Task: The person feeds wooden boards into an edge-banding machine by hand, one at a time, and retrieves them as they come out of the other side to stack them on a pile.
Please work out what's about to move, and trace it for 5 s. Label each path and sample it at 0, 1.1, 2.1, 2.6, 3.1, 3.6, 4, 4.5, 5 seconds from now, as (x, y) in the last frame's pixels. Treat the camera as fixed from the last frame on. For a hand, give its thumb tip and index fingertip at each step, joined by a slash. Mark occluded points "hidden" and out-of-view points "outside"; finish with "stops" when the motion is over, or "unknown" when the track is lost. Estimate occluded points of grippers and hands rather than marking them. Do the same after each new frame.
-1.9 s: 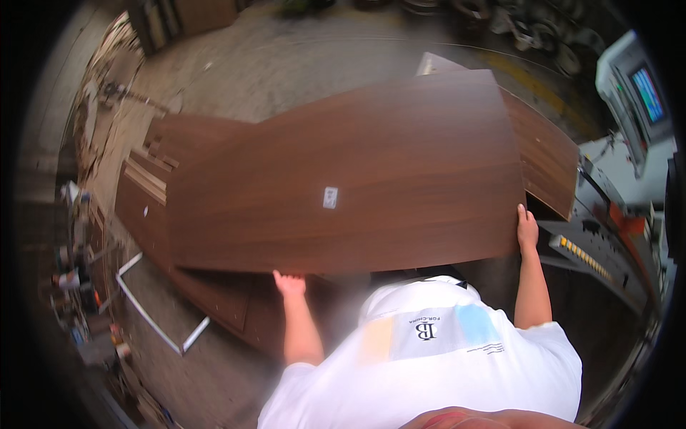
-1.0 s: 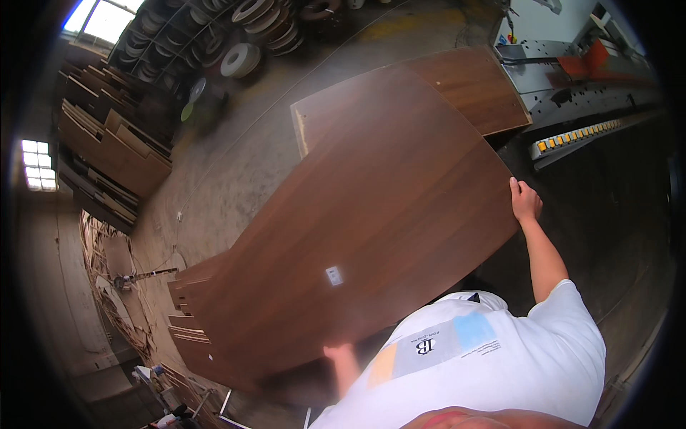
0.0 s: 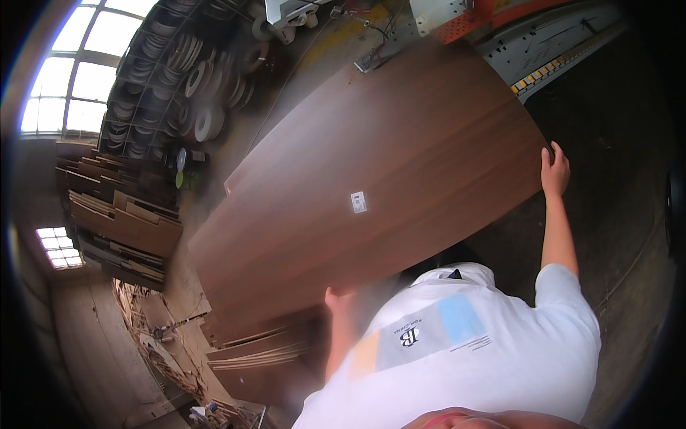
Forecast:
wide brown wooden board with white label: (367, 184) (346, 191) (407, 151) (428, 142) (399, 165) (387, 189) (371, 209) (393, 180) (448, 139)
left hand: (333, 284)/(339, 275) (317, 288)/(326, 284) (358, 277)/(368, 274) (404, 257)/(415, 256) (404, 253)/(409, 251) (301, 285)/(305, 271) (303, 294)/(305, 287) (373, 295)/(377, 291) (365, 292)/(365, 291)
right hand: (546, 151)/(554, 145) (450, 219)/(444, 229) (505, 192)/(498, 204) (536, 166)/(530, 173) (532, 165)/(525, 171) (479, 211)/(480, 216) (430, 243)/(434, 251) (413, 249)/(417, 257) (440, 227)/(431, 238)

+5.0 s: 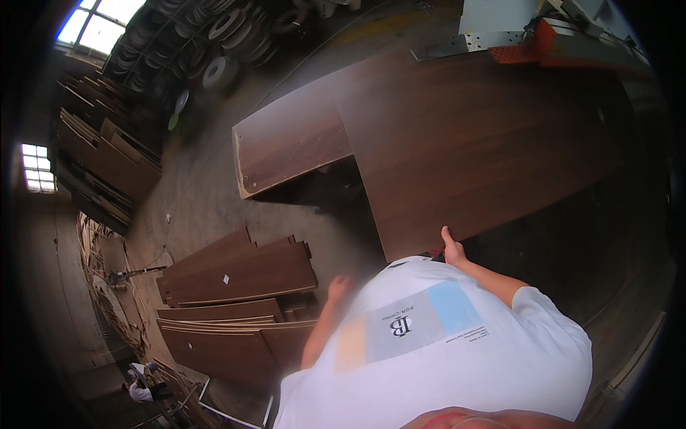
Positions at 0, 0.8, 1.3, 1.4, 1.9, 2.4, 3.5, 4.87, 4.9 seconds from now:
wide brown wooden board with white label: (488, 142) (547, 125) (546, 126) (553, 123) (571, 135) hidden hidden hidden hidden
grooved brown wooden board with white label: (214, 354) (214, 354) (214, 354) (214, 354) (214, 354) (214, 354) (214, 354) (239, 368) (239, 367)
left hand: (351, 277)/(351, 276) (410, 245)/(408, 244) (398, 275)/(395, 274) (396, 276)/(394, 275) (388, 304)/(387, 303) (385, 335)/(390, 335) (321, 362)/(324, 362) (313, 369)/(313, 370) (316, 368)/(316, 370)
right hand: (446, 226)/(433, 236) (504, 209)/(492, 220) (538, 194)/(530, 197) (544, 189)/(535, 192) (475, 214)/(472, 223) (398, 237)/(404, 239) (329, 261)/(330, 259) (267, 307)/(268, 296) (270, 305)/(271, 294)

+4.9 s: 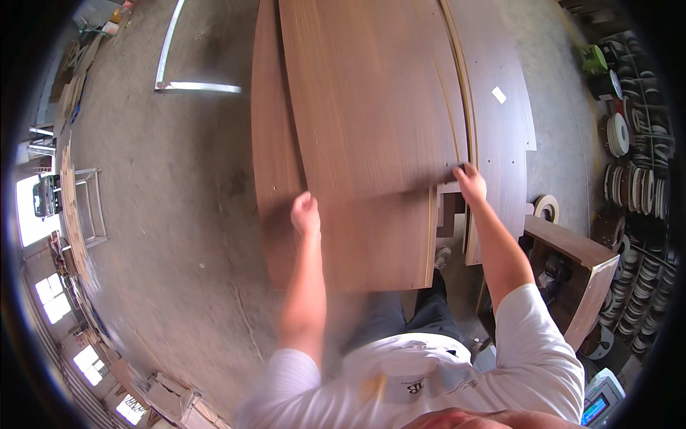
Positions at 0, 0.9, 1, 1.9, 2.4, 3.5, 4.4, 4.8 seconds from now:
grooved brown wooden board with white label: (372, 88) (394, 107) (399, 103) (577, 254) (600, 330) (594, 310) (557, 368) (545, 394)
left hand: (314, 197)/(309, 193) (327, 252)/(320, 253) (324, 250)/(322, 251) (454, 280)/(461, 277) (509, 314)/(502, 311) (490, 203)/(490, 214) (533, 262)/(526, 266) (525, 308)/(520, 309)
right hand: (455, 169)/(463, 167) (461, 246)/(447, 253) (465, 250)/(451, 258) (512, 302)/(505, 302) (553, 339)/(547, 334) (550, 365)/(539, 367) (485, 409)/(473, 407) (471, 422)/(465, 419)

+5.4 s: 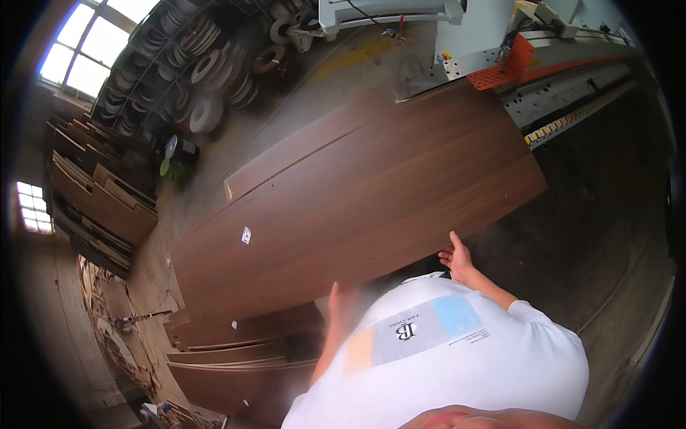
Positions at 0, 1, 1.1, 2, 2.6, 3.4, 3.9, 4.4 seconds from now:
grooved brown wooden board with white label: (359, 198) (369, 197) (377, 193) (404, 180) (380, 207) (353, 225) (359, 226) (419, 186)
left hand: (336, 283)/(345, 276) (308, 292)/(317, 290) (312, 291)/(321, 289) (380, 266)/(388, 266) (417, 246)/(404, 230) (305, 252)/(280, 249) (341, 282)/(317, 270) (359, 301)/(360, 294)
right hand: (457, 230)/(449, 238) (457, 224)/(449, 238) (462, 223)/(453, 237) (519, 192)/(510, 197) (527, 181)/(521, 189) (469, 221)/(468, 229) (422, 246)/(423, 258) (406, 252)/(407, 263)

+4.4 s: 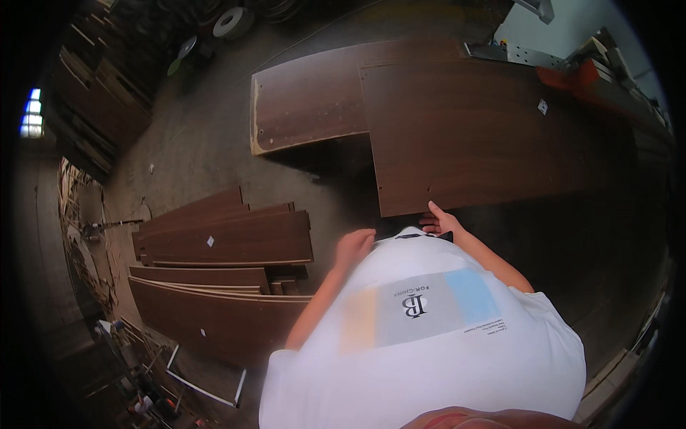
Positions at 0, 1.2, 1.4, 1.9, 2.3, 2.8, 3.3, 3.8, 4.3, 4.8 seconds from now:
grooved brown wooden board with white label: (493, 134) (579, 133) (586, 139) (584, 139) (601, 144) (607, 159) (607, 159) hidden hidden hidden
left hand: (372, 239)/(373, 232) (409, 220)/(404, 219) (409, 223)/(405, 222) (389, 254)/(387, 253) (385, 247)/(385, 243) (378, 281)/(377, 279) (380, 294)/(380, 293) (371, 295)/(374, 295) (357, 301)/(359, 298) (349, 331)/(354, 325)
right hand: (431, 202)/(424, 215) (512, 185)/(500, 192) (525, 182)/(513, 189) (552, 184)/(546, 183) (559, 184)/(546, 187) (475, 227)/(474, 226) (466, 210)/(460, 212) (414, 191)/(416, 194) (366, 189)/(382, 188) (371, 220)/(366, 218)

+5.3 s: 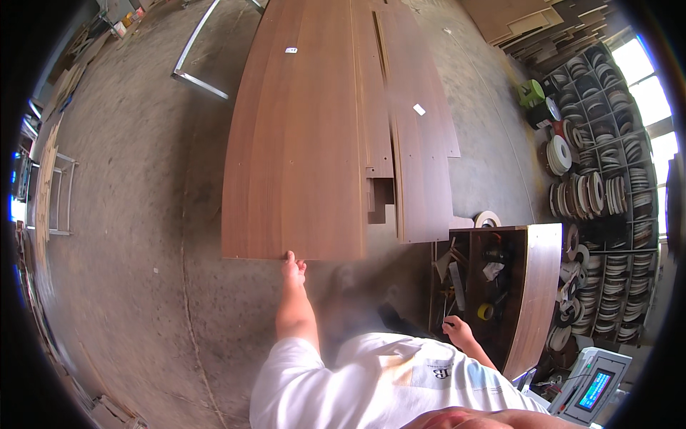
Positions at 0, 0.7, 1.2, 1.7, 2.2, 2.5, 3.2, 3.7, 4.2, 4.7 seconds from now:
long grooved brown wooden board with drilled holes: (300, 118) (334, 127) (342, 140) (369, 134) (440, 157) (489, 202) (525, 279) (529, 276) (525, 284) (502, 292)
left hand: (290, 249)/(295, 253) (324, 282)/(323, 283) (273, 259)/(260, 266) (285, 265)/(288, 269) (356, 272)/(365, 271) (433, 292)/(434, 288) (432, 249)/(433, 253) (402, 194)/(403, 199) (397, 182)/(401, 191) (381, 178)/(381, 182)
right hand: (444, 326)/(445, 322) (412, 307)/(411, 307) (394, 263)/(384, 273) (415, 264)/(412, 270) (439, 268)/(432, 269) (472, 282)/(466, 277) (519, 372)/(513, 370) (506, 389)/(497, 390) (508, 393)/(493, 399) (486, 403)/(472, 407)

